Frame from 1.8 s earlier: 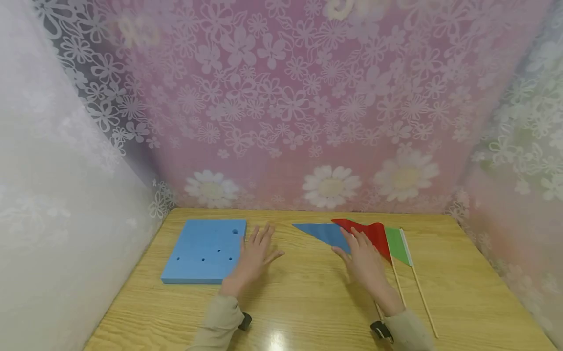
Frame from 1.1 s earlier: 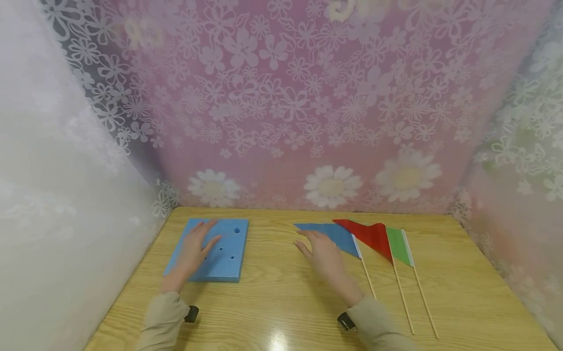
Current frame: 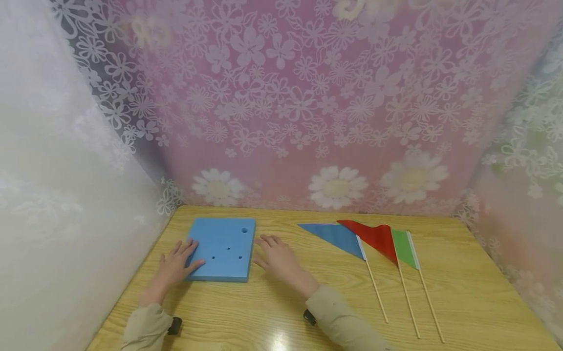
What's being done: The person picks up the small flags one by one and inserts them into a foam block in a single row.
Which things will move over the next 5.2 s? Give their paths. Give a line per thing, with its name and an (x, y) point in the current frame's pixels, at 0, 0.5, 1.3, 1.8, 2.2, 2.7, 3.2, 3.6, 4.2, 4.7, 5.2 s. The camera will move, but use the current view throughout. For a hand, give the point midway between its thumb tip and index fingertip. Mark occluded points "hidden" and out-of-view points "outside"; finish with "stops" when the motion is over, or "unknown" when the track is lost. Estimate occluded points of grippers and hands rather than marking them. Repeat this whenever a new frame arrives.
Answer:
blue foam block: (218, 250) (227, 250) (239, 251) (251, 252) (263, 253) (274, 254) (287, 255) (297, 256) (312, 260) (316, 261) (316, 262)
left hand: (208, 251) (215, 251) (225, 254) (236, 257) (247, 259) (257, 260) (270, 261) (280, 263) (293, 267) (298, 269) (298, 269)
right hand: (260, 249) (252, 260) (264, 261) (279, 263) (293, 264) (304, 264) (319, 266) unknown

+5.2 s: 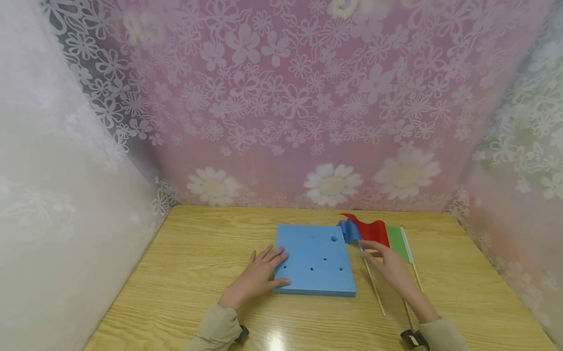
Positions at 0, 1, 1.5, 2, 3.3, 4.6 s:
blue flag on a stick: (357, 240) (360, 241) (358, 233) (344, 217) (280, 203) (283, 215)
right hand: (365, 249) (373, 266) (372, 252) (357, 237) (286, 227) (286, 240)

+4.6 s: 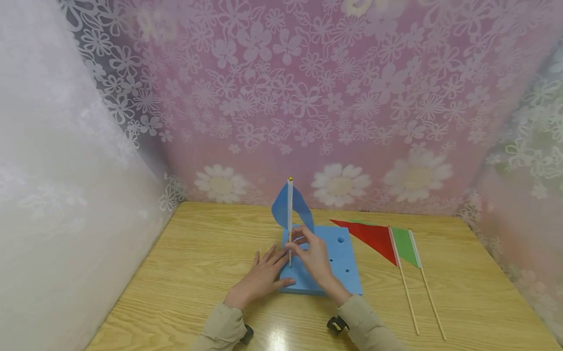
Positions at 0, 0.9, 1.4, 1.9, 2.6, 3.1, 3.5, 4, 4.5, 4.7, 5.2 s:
red flag on a stick: (385, 247) (385, 247) (385, 247) (385, 247) (388, 247) (394, 240) (397, 232) (396, 225) (382, 213) (371, 208) (350, 202)
right hand: (293, 239) (345, 235) (404, 239) (412, 261) (407, 275) (413, 268) (412, 260) (404, 250) (385, 235) (374, 231) (354, 224)

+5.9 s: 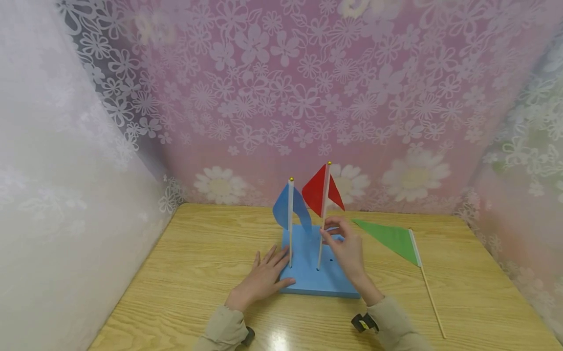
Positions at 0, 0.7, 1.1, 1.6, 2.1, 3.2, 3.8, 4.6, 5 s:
red flag on a stick: (323, 203) (316, 213) stops
green flag on a stick: (408, 253) (408, 253) (408, 253) (408, 253) (408, 253) (409, 253) (414, 245) (405, 220) (393, 211)
right hand: (327, 227) (322, 237) (322, 237) (325, 235) (375, 229) (429, 275) (431, 270) (411, 243) (396, 235)

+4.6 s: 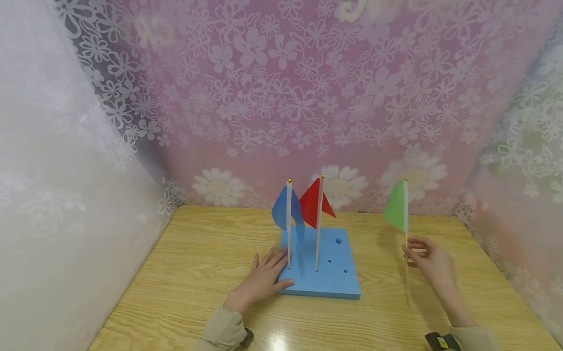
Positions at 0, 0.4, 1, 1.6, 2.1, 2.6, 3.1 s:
green flag on a stick: (401, 219) (389, 210) (366, 201) (350, 210) stops
right hand: (409, 244) (394, 236) (366, 228) (354, 237) stops

